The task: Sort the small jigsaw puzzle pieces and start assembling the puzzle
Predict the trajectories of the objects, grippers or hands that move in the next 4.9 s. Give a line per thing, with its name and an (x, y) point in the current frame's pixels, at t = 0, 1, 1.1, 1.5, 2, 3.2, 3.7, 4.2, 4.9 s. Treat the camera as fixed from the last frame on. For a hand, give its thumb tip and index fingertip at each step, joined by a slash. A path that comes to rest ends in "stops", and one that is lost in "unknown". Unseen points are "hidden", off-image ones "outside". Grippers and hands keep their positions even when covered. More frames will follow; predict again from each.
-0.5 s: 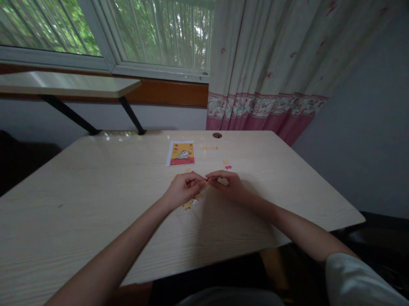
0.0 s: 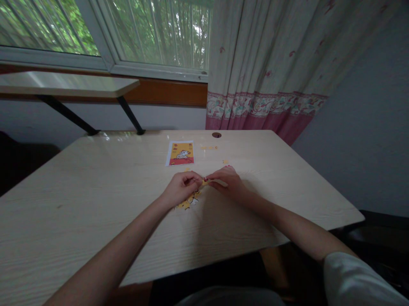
yellow puzzle piece with red mark: (205, 181) (221, 159) (223, 156) (221, 148) stops
yellow puzzle piece with red mark: hidden hidden hidden hidden hidden hidden (198, 175) (197, 175) (214, 157)
left hand: (203, 182)/(202, 186) (192, 174)/(193, 176) (191, 173)/(193, 175) (192, 174)/(193, 176) (191, 175)/(192, 176) (190, 175)/(193, 176) (198, 180)/(198, 181) (196, 176)/(195, 179) (193, 175)/(194, 177)
right hand: (209, 184)/(206, 180) (225, 162)/(222, 158) (226, 158)/(223, 154) (224, 149)/(223, 148) (223, 148)/(223, 147) (206, 185)/(202, 182) (200, 175)/(200, 173) (203, 176)/(200, 171) (216, 160)/(214, 156)

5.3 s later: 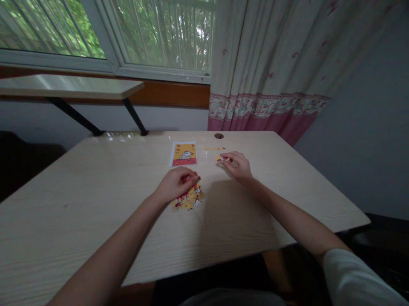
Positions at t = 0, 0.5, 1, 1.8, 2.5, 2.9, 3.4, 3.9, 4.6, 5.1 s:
yellow puzzle piece with red mark: (219, 159) (229, 148) stops
red puzzle piece: hidden hidden hidden hidden hidden hidden (200, 178) (205, 175) (222, 158) (225, 159)
left hand: (197, 178)/(198, 180) (186, 173)/(185, 176) (177, 169)/(176, 171) (183, 178)/(185, 176) (185, 178)/(186, 179) (186, 173)/(184, 178) (200, 175)/(196, 178) (196, 172)/(196, 176) (188, 178)/(188, 178) (187, 179)/(188, 178)
right hand: (220, 161)/(219, 157) (231, 147)/(232, 145) (230, 149)/(229, 148) (227, 152)/(226, 151) (211, 178)/(209, 177) (210, 179)/(208, 179) (201, 184)/(204, 182) (209, 176)/(209, 175) (225, 159)/(225, 159) (228, 160)/(229, 160)

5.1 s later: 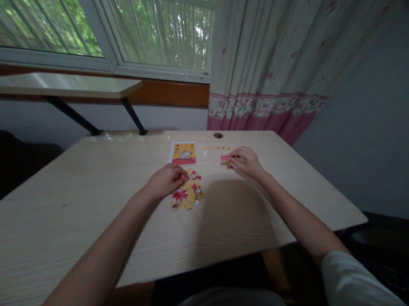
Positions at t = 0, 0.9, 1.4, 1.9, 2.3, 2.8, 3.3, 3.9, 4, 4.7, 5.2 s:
red puzzle piece: (224, 158) (238, 166) stops
red puzzle piece: hidden hidden hidden hidden (207, 177) (207, 178) (224, 155) (223, 155) (218, 156) (206, 155) (205, 157)
left hand: (187, 178)/(187, 178) (186, 180)/(184, 181) (188, 175)/(187, 174) (199, 176)/(196, 175) (204, 178)/(200, 178) (204, 178)/(200, 179) (187, 167)/(186, 168) (182, 169)/(183, 169) stops
right hand: (228, 159)/(228, 159) (241, 167)/(241, 166) (239, 166)/(238, 165) (211, 178)/(211, 176) (209, 177)/(209, 177) (210, 178)/(209, 179) (227, 158)/(226, 159) (226, 155)/(225, 156) (220, 156)/(220, 156) (209, 156)/(209, 156) (210, 156)/(209, 156)

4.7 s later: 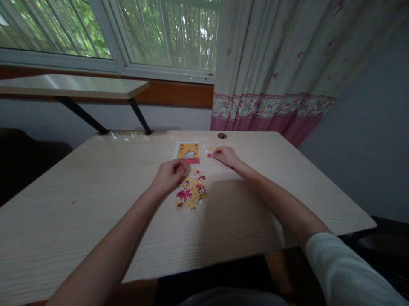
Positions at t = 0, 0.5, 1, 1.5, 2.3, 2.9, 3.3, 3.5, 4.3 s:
red and white puzzle piece: hidden hidden (196, 171) (198, 171) (201, 174) (208, 169) (221, 158) (221, 158) (216, 156)
left hand: (185, 170)/(187, 170) (184, 171)/(187, 171) (188, 173)/(190, 175) (193, 175)/(194, 176) (201, 176)/(201, 180) (201, 174)/(200, 178) (194, 173)/(195, 174) stops
right hand: (213, 156)/(213, 156) (214, 156)/(213, 156) (200, 172)/(196, 172) (201, 171)/(201, 171) (203, 178)/(202, 171) (210, 173)/(209, 166) (222, 161)/(221, 155) (222, 162)/(221, 156) (217, 159)/(217, 156)

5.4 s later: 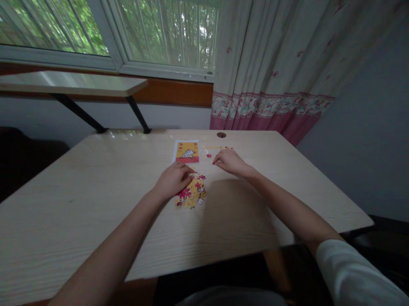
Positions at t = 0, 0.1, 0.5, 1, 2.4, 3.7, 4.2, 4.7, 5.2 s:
red and white puzzle piece: (214, 163) (216, 160) (217, 156) stops
red puzzle piece: hidden hidden hidden hidden (204, 176) (207, 173) (208, 171) (219, 156) (221, 156)
left hand: (192, 176)/(194, 173) (192, 177)/(194, 174) (192, 177)/(194, 174) (191, 177)/(194, 174) (204, 176)/(204, 175) (206, 174)/(204, 176) (206, 173)/(204, 174) (191, 171)/(193, 170) (187, 172)/(191, 170)
right hand: (216, 162)/(214, 164) (218, 160)/(216, 161) (217, 155)/(221, 156) (216, 157)/(215, 156) (207, 176)/(208, 177) (206, 177)/(206, 173) (208, 174)/(207, 170) (220, 159)/(220, 154) (223, 157)/(223, 156)

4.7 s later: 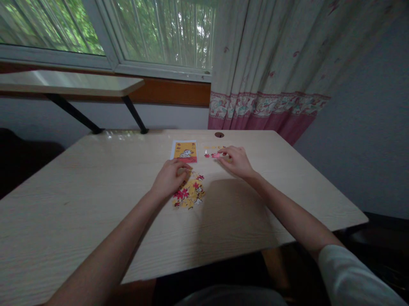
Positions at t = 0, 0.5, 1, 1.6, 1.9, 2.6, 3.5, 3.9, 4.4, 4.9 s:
plain yellow puzzle piece: hidden hidden hidden hidden (202, 172) (202, 179) (216, 165) (232, 147) stops
left hand: (188, 171)/(191, 170) (185, 172)/(189, 170) (188, 171)/(184, 171) (186, 170)/(186, 171) (200, 172)/(200, 169) (204, 174)/(196, 166) (196, 176)/(198, 173) (194, 175)/(194, 173) (194, 175)/(195, 173) (199, 173)/(198, 174)
right hand: (217, 159)/(217, 154) (220, 157)/(221, 155) (226, 161)/(225, 160) (213, 178)/(211, 177) (211, 177)/(205, 170) (205, 184)/(204, 177) (216, 171)/(217, 164) (232, 149)/(234, 146) (234, 149)/(235, 146) (211, 172)/(210, 171)

